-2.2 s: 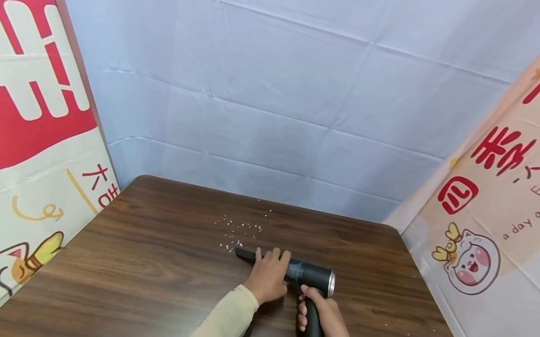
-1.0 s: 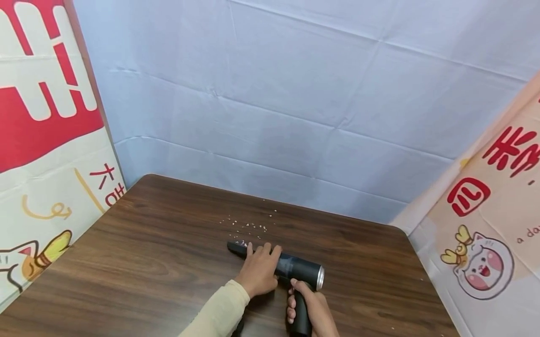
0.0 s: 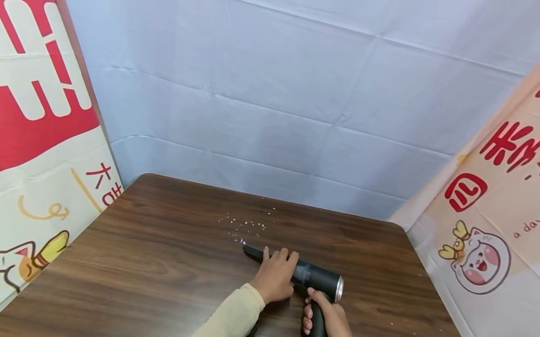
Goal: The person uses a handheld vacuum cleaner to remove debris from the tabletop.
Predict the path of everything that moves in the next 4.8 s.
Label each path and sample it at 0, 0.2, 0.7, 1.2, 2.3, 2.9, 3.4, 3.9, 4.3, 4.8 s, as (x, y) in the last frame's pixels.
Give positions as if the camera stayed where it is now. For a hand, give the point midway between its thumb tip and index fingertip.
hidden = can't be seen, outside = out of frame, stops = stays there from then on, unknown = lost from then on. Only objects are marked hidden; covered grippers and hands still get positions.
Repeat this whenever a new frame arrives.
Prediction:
black handheld vacuum cleaner: (307, 275) (309, 275) (306, 272) (299, 267) (291, 264) (284, 259) (299, 268) (312, 277) (310, 274) (303, 267)
left hand: (300, 270) (303, 270) (300, 266) (295, 261) (286, 258) (280, 253) (294, 262) (308, 269) (307, 266) (300, 260)
right hand: (311, 294) (313, 295) (309, 291) (303, 285) (294, 282) (287, 277) (301, 286) (313, 297) (310, 293) (303, 285)

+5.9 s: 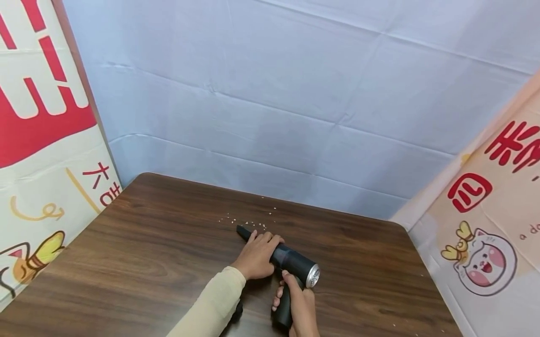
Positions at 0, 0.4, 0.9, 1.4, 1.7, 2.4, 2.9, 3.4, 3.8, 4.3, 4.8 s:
black handheld vacuum cleaner: (286, 258) (289, 261) (306, 270) (311, 272) (309, 267) (302, 259) (297, 256) (293, 254) (287, 252) (282, 250) (278, 248)
left hand: (284, 251) (287, 254) (303, 262) (309, 262) (307, 258) (301, 252) (296, 248) (292, 247) (286, 246) (281, 243) (278, 242)
right hand: (287, 275) (291, 279) (304, 288) (309, 288) (307, 283) (303, 274) (299, 271) (294, 269) (289, 269) (284, 266) (280, 264)

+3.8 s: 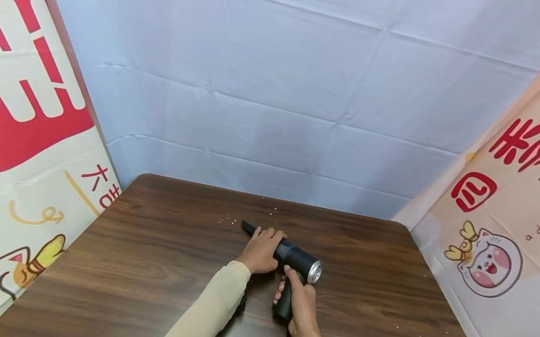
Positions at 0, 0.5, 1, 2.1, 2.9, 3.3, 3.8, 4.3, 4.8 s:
black handheld vacuum cleaner: (288, 254) (282, 251) (279, 249) (269, 245) (271, 246) (271, 244) (288, 254) (308, 264) (313, 267)
left hand: (287, 247) (282, 244) (278, 243) (269, 240) (272, 240) (272, 238) (288, 247) (307, 258) (313, 259)
right hand: (290, 270) (285, 268) (280, 265) (272, 261) (273, 261) (272, 259) (289, 270) (306, 282) (312, 283)

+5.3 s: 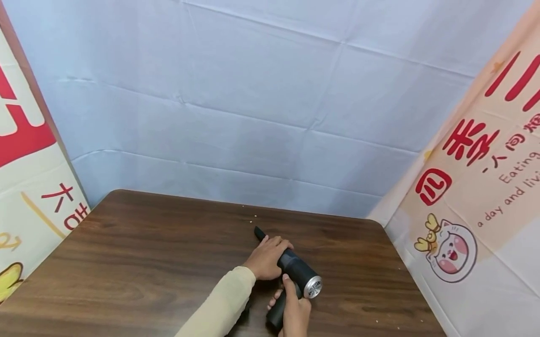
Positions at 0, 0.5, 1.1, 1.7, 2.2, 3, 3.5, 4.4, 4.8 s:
black handheld vacuum cleaner: (291, 264) (287, 258) (285, 255) (285, 253) (281, 248) (273, 240) (271, 238) (271, 241) (268, 246)
left hand: (292, 257) (289, 252) (288, 250) (290, 248) (285, 242) (278, 232) (274, 231) (274, 234) (267, 240)
right hand: (290, 279) (286, 272) (284, 268) (283, 264) (279, 258) (272, 250) (269, 247) (272, 252) (275, 258)

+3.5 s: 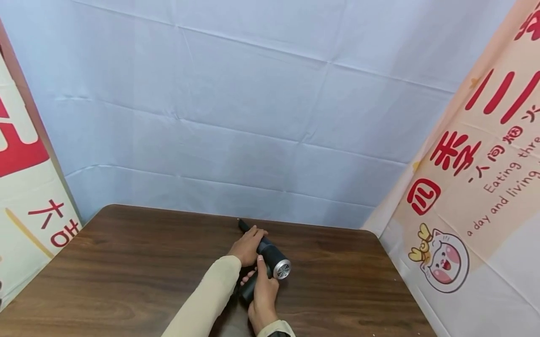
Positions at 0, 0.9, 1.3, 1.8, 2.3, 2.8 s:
black handheld vacuum cleaner: (266, 250) (266, 253) (263, 259) (255, 261) (253, 265) hidden
left hand: (269, 243) (269, 247) (262, 252) (254, 260) (253, 264) unknown
right hand: (265, 260) (267, 264) (270, 271) (267, 277) (273, 279) unknown

